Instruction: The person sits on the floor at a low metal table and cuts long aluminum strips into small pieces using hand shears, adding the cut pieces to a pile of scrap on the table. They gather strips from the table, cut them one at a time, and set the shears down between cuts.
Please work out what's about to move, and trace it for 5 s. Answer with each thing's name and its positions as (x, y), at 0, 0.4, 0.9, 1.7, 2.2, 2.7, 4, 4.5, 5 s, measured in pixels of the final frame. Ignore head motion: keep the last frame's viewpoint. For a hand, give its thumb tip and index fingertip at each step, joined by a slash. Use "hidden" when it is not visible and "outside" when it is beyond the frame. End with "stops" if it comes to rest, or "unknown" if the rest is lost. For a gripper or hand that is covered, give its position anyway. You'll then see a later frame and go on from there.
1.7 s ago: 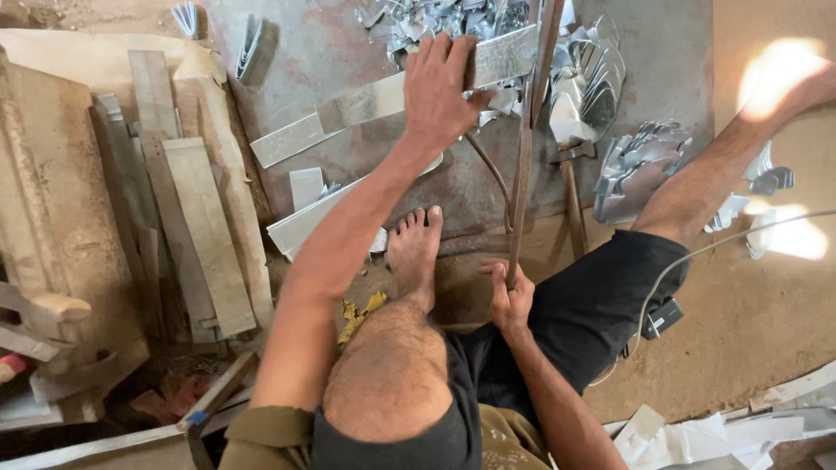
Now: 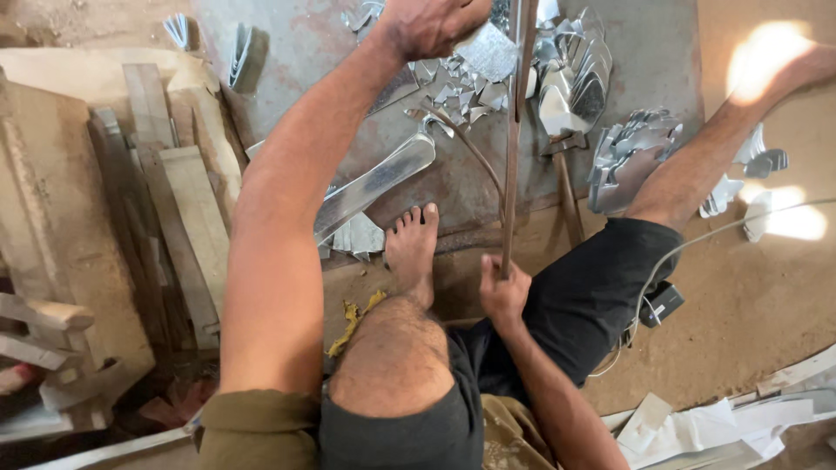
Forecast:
aluminum strip with rounded end: hidden (333, 123) (344, 205) (362, 185) (368, 180) stops
white charging cable: (673, 255) (673, 255) (673, 255) (673, 255) (673, 255) (691, 381) outside outside outside
right hand: (490, 259)/(487, 263) (508, 262)/(530, 244) (496, 253)/(511, 238) (507, 293)/(523, 276) (687, 419)/(659, 410) (650, 311)/(661, 310) outside outside outside

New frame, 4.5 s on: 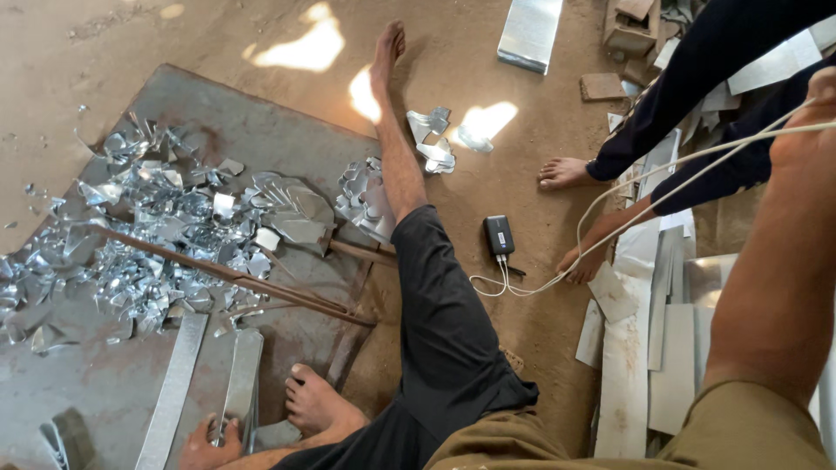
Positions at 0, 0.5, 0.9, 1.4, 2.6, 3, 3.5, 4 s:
long rectangular aluminum strip: (174, 389) (174, 389) (174, 389) (174, 389) (174, 389) (171, 395) (74, 381) (176, 356)
white charging cable: (634, 218) (620, 232) (577, 258) (359, 272) stops
left hand: (240, 412)/(212, 405) (235, 424)/(203, 421) (234, 441)/(196, 436) (260, 418)/(214, 413) (245, 431)/(210, 431) (184, 392)/(159, 388) (117, 375)/(66, 359) (202, 344)/(164, 317)
right hand: outside/(833, 61) (818, 86)/(792, 94) (563, 262)/(579, 245) (561, 290)/(568, 286) (328, 344)/(324, 332) (337, 345)/(334, 335) (296, 366)/(288, 356) (279, 397)/(253, 367)

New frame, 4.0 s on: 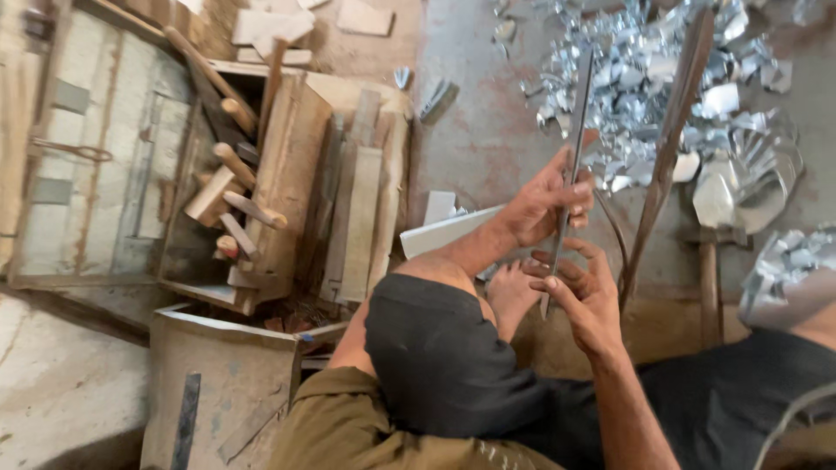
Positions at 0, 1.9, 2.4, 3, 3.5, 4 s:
long rectangular aluminum strip: (570, 176) hidden (594, 158) (590, 188) (594, 181) (584, 172)
long rusty metal shears: (666, 157) (666, 157) (673, 188) (673, 210) stops
right hand: (547, 280)/(564, 240) (657, 76)/(747, 25) (594, 337)/(610, 338) (590, 355)/(595, 368) (601, 337)/(597, 333) (606, 341)/(601, 331)

